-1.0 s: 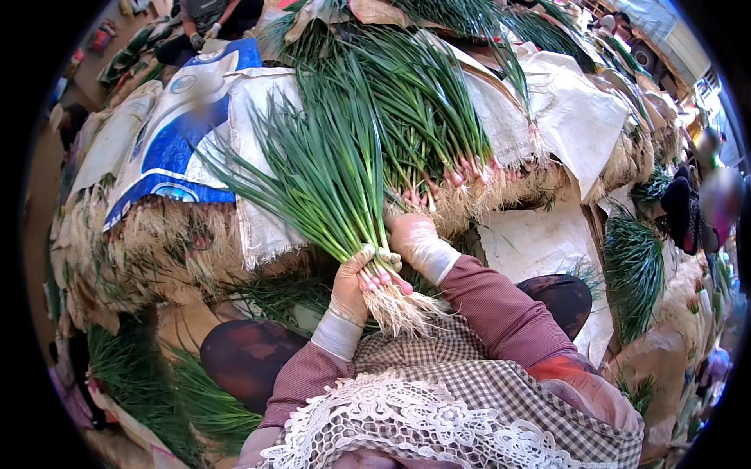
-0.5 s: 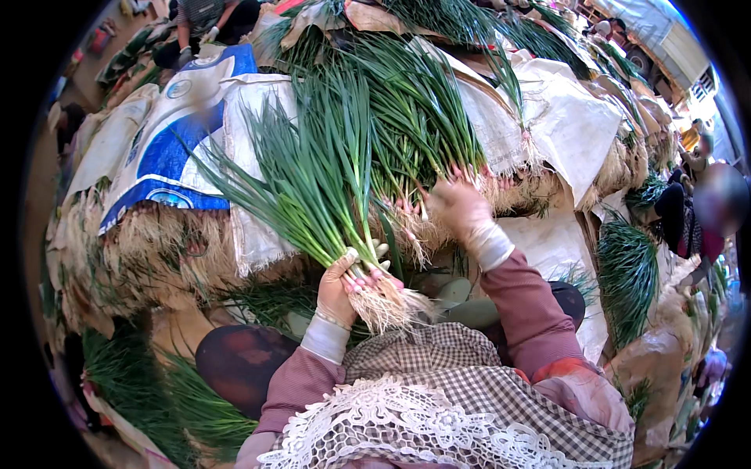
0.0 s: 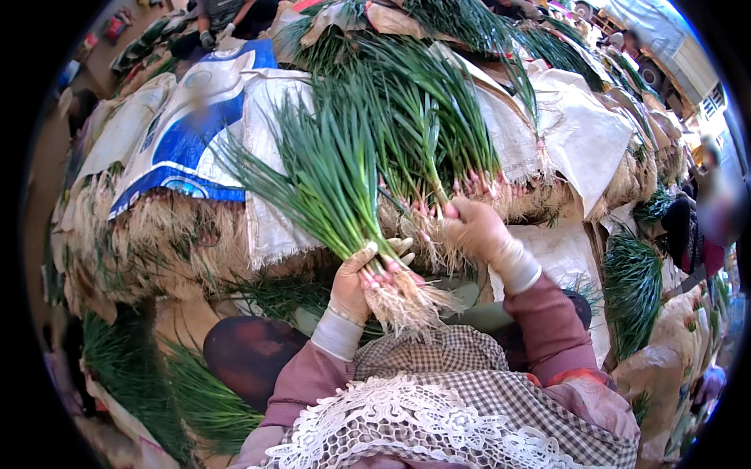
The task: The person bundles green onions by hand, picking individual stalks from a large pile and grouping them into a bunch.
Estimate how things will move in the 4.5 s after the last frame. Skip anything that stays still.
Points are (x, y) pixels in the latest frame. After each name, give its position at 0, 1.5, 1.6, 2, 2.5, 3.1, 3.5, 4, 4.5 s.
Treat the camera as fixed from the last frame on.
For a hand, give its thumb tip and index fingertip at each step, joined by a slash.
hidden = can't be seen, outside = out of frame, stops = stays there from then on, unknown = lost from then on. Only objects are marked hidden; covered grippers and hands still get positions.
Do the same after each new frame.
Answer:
bunch of green onions: (343, 209) (359, 207) (349, 216) (360, 221) (352, 225) (350, 233) (343, 229) (344, 227) (350, 235)
single green onion stalk: (431, 166) (400, 191) (386, 201) (417, 201) (545, 134) (527, 135) hidden hidden hidden
green onion stalk with roots: hidden hidden hidden hidden hidden (385, 245) (507, 115) (531, 138) (531, 138)
single green onion stalk: hidden hidden hidden hidden hidden hidden (395, 225) (383, 238) hidden
left hand: (367, 247)/(394, 241) (377, 249)/(410, 244) (364, 249)/(395, 244) (381, 262)/(407, 251) (356, 261)/(390, 243) (372, 269)/(384, 263) (365, 270)/(391, 253) (370, 273)/(385, 260) (381, 279)/(391, 264)
right hand: (440, 223)/(446, 221) (407, 265)/(395, 272) (400, 290)/(402, 293) (416, 212)/(409, 223) (537, 106)/(532, 110) (388, 237)/(388, 235) (499, 118)/(501, 113) (415, 295)/(427, 289) (405, 295)/(403, 291)

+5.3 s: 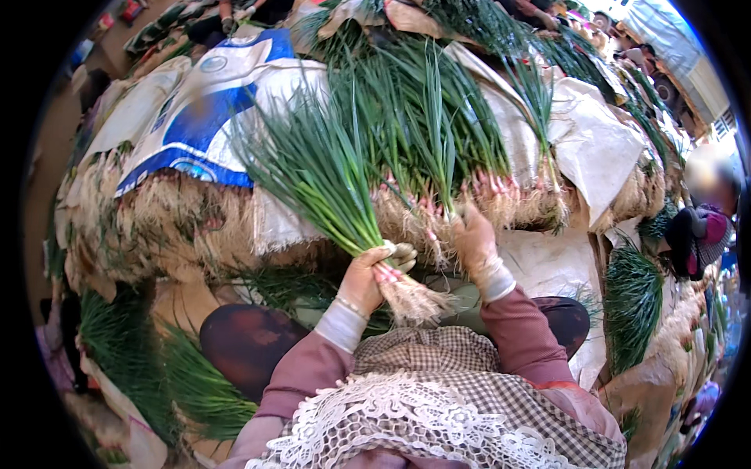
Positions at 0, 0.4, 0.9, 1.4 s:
bunch of green onions: (337, 205) (345, 211) (354, 216) (320, 202)
single green onion stalk: (444, 164) (393, 216) hidden hidden
left hand: (387, 251)/(393, 246) (390, 252)/(401, 250) (401, 262)/(402, 258) (367, 236)/(377, 228)
right hand: (450, 215)/(458, 222) (412, 228)/(409, 231) (390, 225)/(394, 225) (396, 267)/(396, 257)

